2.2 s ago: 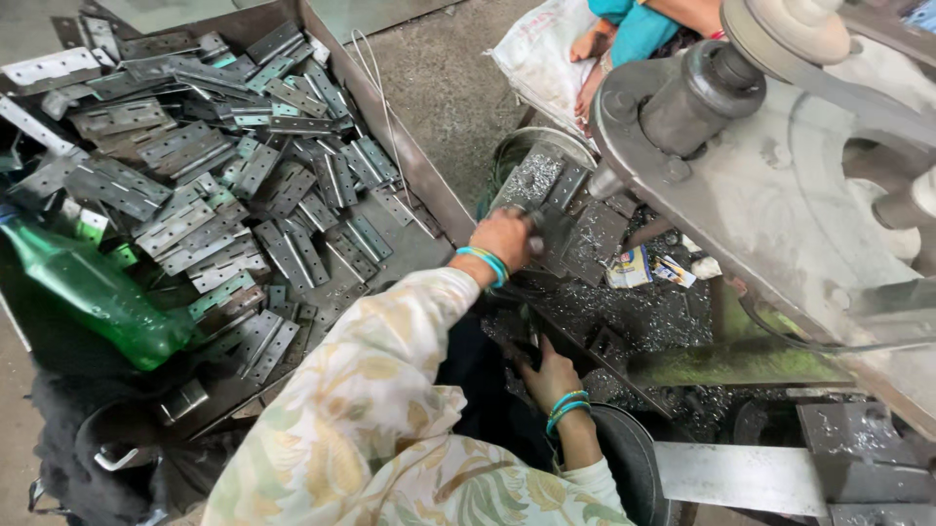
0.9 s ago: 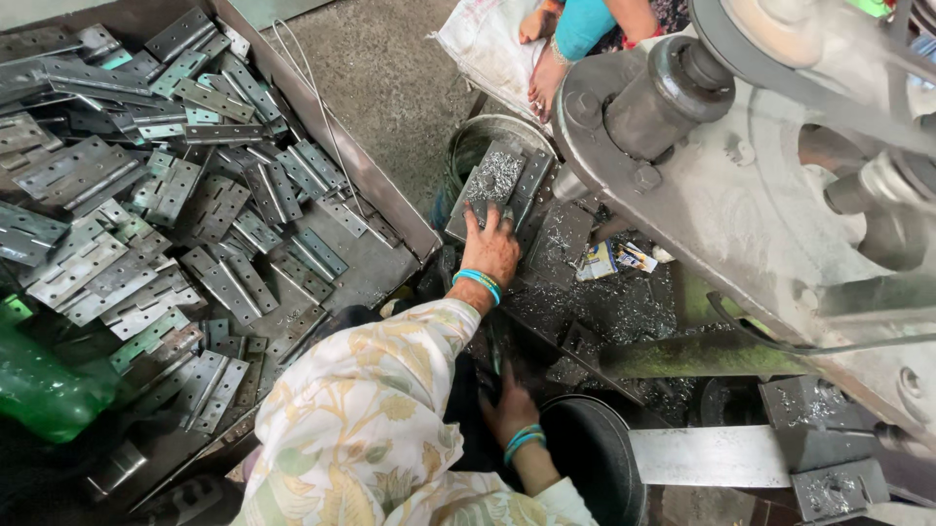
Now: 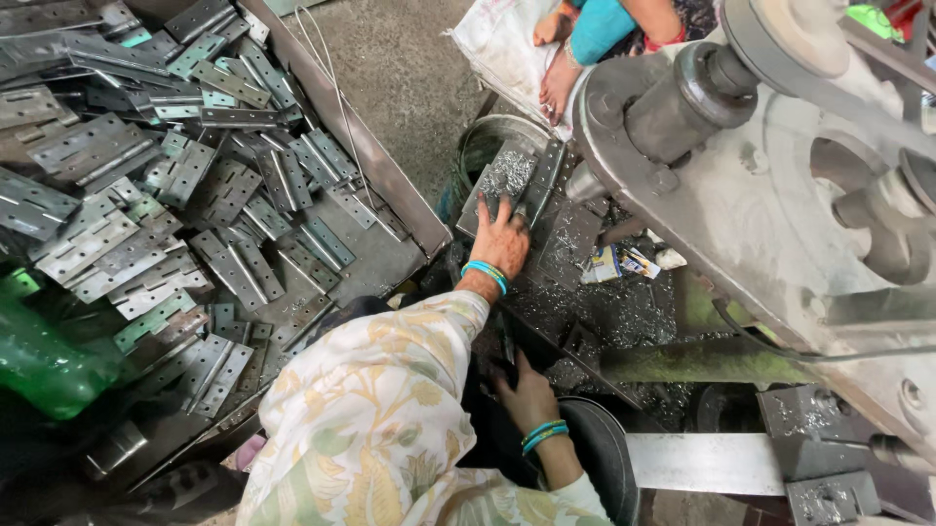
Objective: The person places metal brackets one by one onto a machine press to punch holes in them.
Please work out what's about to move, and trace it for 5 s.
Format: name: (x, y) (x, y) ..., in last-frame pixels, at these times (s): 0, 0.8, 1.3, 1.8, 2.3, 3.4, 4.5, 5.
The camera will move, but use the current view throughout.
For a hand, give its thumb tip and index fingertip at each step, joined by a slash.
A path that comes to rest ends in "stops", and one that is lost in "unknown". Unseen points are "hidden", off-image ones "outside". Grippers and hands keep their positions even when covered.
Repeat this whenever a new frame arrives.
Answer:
steel hinge bracket: (531, 209) (549, 200) (548, 197) (554, 200) (544, 209) (552, 274) (537, 223) (538, 211)
dark metal press lever: (507, 345) (515, 348) (504, 362) (500, 375) (515, 354) (520, 347) (516, 345) (514, 340)
left hand: (521, 240)/(517, 230) (531, 235)/(528, 228) (531, 239)/(526, 231) (533, 236)/(535, 218) (529, 252)/(527, 232) (530, 269)/(531, 253) (523, 258)/(520, 251) (525, 246)/(523, 240)
right hand: (496, 369)/(517, 343) (507, 368)/(528, 350) (491, 381)/(516, 360) (488, 393)/(515, 372) (505, 370)/(525, 355) (550, 312)/(565, 295) (509, 384)/(530, 349) (507, 375)/(528, 346)

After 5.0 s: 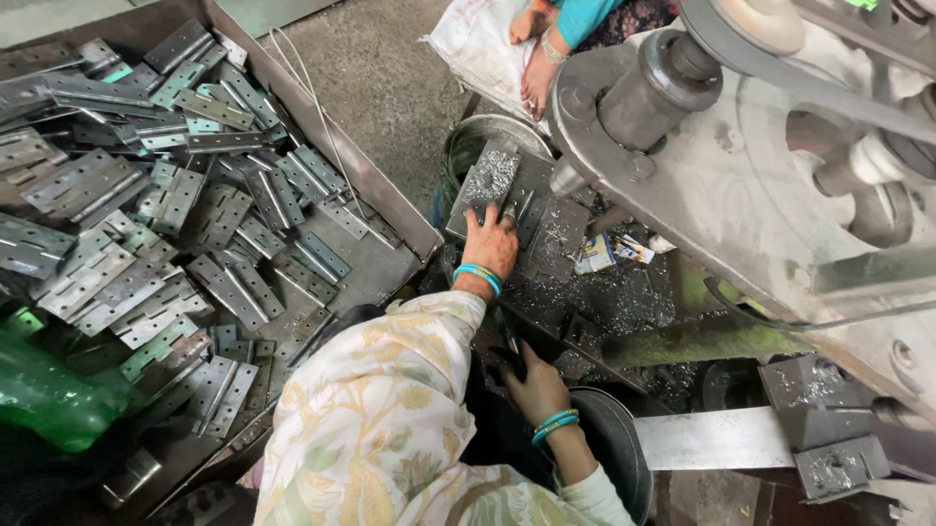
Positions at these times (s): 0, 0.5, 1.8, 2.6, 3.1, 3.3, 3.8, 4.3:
steel hinge bracket: (522, 209) (534, 207) (532, 186) stops
steel hinge bracket: (306, 336) (306, 336) (306, 336) (306, 336) (311, 317) (309, 307) (490, 230) (513, 232)
left hand: (512, 244)/(510, 238) (515, 237)/(512, 229) (504, 234)/(506, 211) (279, 347)/(278, 338) (304, 323)/(304, 298) (301, 309)/(301, 288) (481, 222)/(480, 193) (503, 259)/(503, 244)
right hand: (505, 372)/(524, 342) (502, 379)/(522, 342) (499, 383)/(517, 350) (499, 353)/(517, 329) (504, 364)/(520, 341) (501, 367)/(520, 340) (499, 373)/(522, 336) (497, 378)/(519, 337)

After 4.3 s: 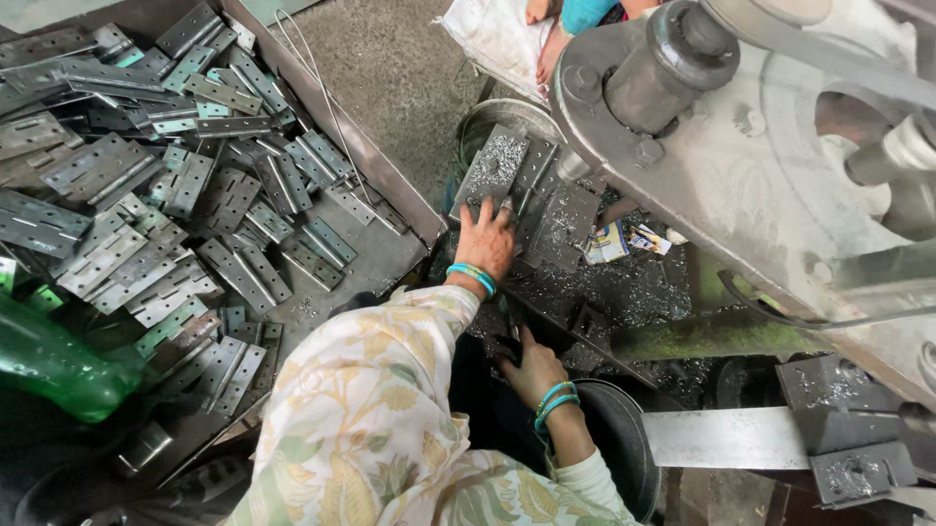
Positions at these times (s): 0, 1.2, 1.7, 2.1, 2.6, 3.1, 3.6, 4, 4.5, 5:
steel hinge bracket: (538, 165) (545, 139) hidden hidden hidden hidden hidden hidden hidden hidden
steel hinge bracket: (516, 213) (529, 188) (529, 180) (536, 171) (529, 191) (514, 230) (546, 249) (524, 226) (529, 206) (531, 195)
dark metal press lever: (512, 321) (507, 336) (500, 340) (501, 344) (512, 329) stops
left hand: (507, 241)/(508, 226) (516, 214)/(513, 206) (515, 219)/(515, 210) (524, 216)/(524, 202) (517, 232)/(515, 224) (505, 263)/(505, 249) (519, 237)/(520, 220) (499, 228)/(502, 204) (519, 240)/(516, 236) (519, 231)/(517, 224)
right hand: (500, 361)/(523, 321) (495, 358)/(516, 333) (492, 366)/(516, 346) (491, 368)/(513, 346) (507, 348)/(524, 331) (501, 348)/(524, 329) (554, 277)/(572, 253) (536, 265)/(537, 243) (510, 370)/(531, 336) (511, 357)/(524, 337)

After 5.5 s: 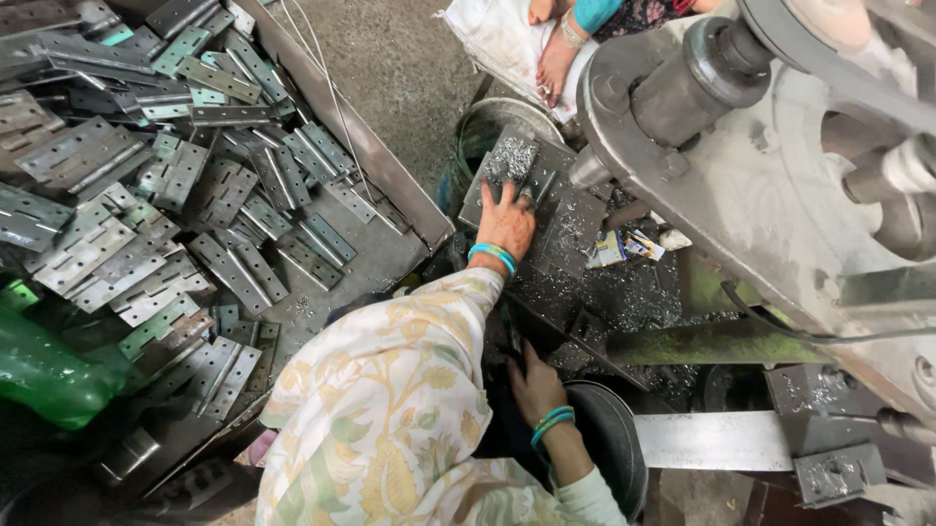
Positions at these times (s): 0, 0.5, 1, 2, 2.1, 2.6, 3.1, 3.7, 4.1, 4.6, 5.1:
steel hinge bracket: (309, 260) (309, 260) (309, 260) (309, 260) (309, 260) (309, 260) (296, 265) (307, 238) (486, 233) (536, 225) (530, 237)
left hand: (526, 223)/(523, 217) (527, 224)/(524, 212) (527, 226)/(524, 216) (488, 203)/(483, 193) (452, 202)/(450, 184) (328, 254)/(324, 243) (314, 288)/(312, 259) (312, 250)/(292, 220) (475, 223)/(476, 194) (500, 263)/(503, 240) (511, 247)/(514, 232)
right hand: (510, 362)/(523, 340) (515, 360)/(524, 335) (502, 372)/(516, 348) (526, 353)/(539, 325) (523, 350)/(536, 323) (513, 357)/(529, 330) (507, 363)/(527, 334) (510, 362)/(530, 331) (509, 368)/(529, 336) (509, 362)/(528, 333) (508, 371)/(528, 340)

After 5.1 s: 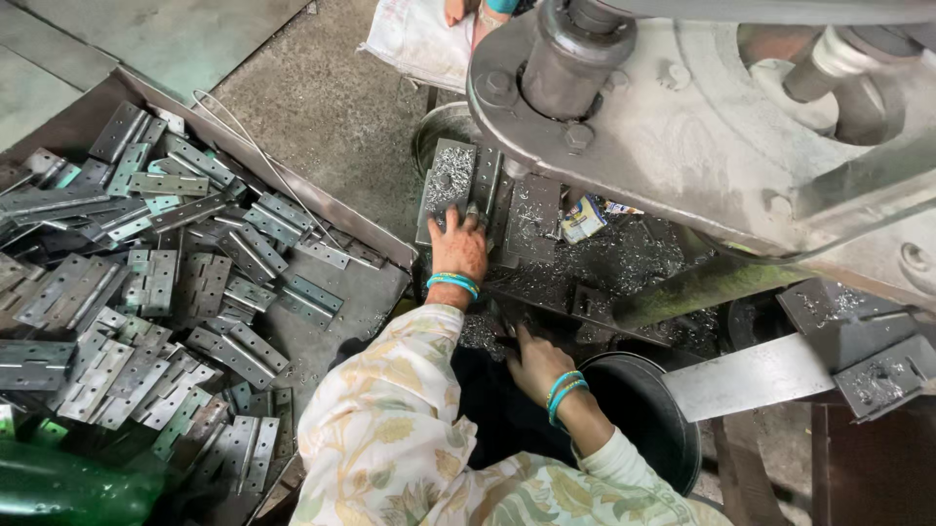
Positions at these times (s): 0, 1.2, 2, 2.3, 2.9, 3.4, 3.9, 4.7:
steel hinge bracket: (493, 172) (488, 148) hidden hidden hidden hidden hidden hidden
steel hinge bracket: (488, 226) (477, 203) (480, 179) (475, 170) (484, 158) (470, 217) (481, 238) (482, 238)
left hand: (478, 241)/(477, 225) (487, 234)/(483, 225) (484, 211)/(482, 203) (487, 217)/(483, 205) (490, 207)/(486, 195) (478, 257)/(475, 253) (482, 259)/(479, 242) (464, 237)/(459, 208)
right hand: (510, 357)/(522, 322) (511, 360)/(524, 326) (514, 358)/(523, 326) (505, 362)/(517, 329) (507, 362)/(522, 334) (495, 339)/(511, 316) (502, 350)/(515, 322) (510, 265)/(509, 246)

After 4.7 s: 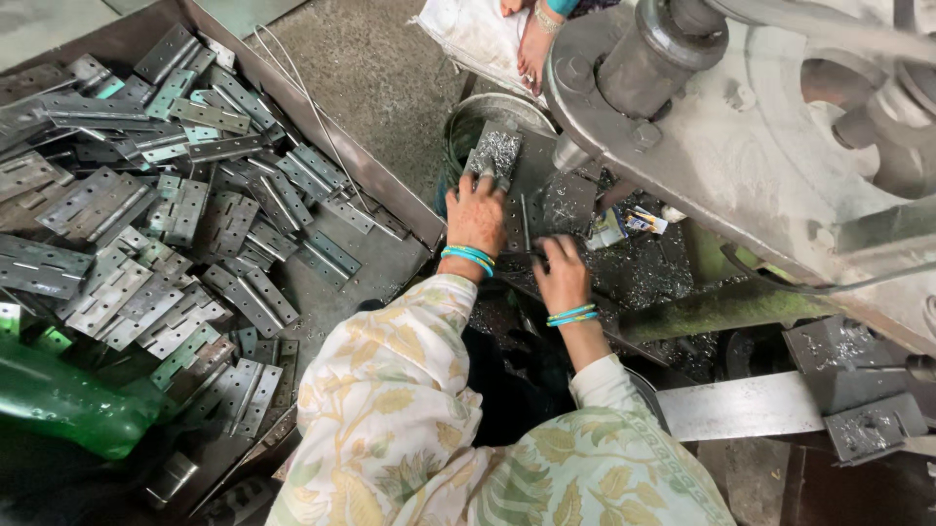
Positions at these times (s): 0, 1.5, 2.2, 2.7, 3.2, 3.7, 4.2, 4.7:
steel hinge bracket: (524, 224) (531, 177) (538, 162) (535, 146) (539, 166) stops
bluish steel hinge bracket: (329, 259) (329, 259) (329, 259) (329, 259) (332, 269) (336, 280) (323, 292) (320, 253)
dark metal press lever: hidden (515, 332) (523, 328) (513, 328) (522, 311) (515, 310) stops
left hand: (500, 221)/(500, 192) (519, 213)/(518, 204) (525, 208)/(522, 194) (517, 197)/(515, 185) (365, 216)/(357, 211) (341, 299)/(358, 291) (336, 298)/(297, 263) (320, 264)/(304, 227)
right hand: (538, 258)/(542, 239) (514, 370)/(531, 337) (517, 354)/(532, 319) (512, 361)/(528, 332) (517, 339)/(532, 306) (513, 351)/(530, 313) stops

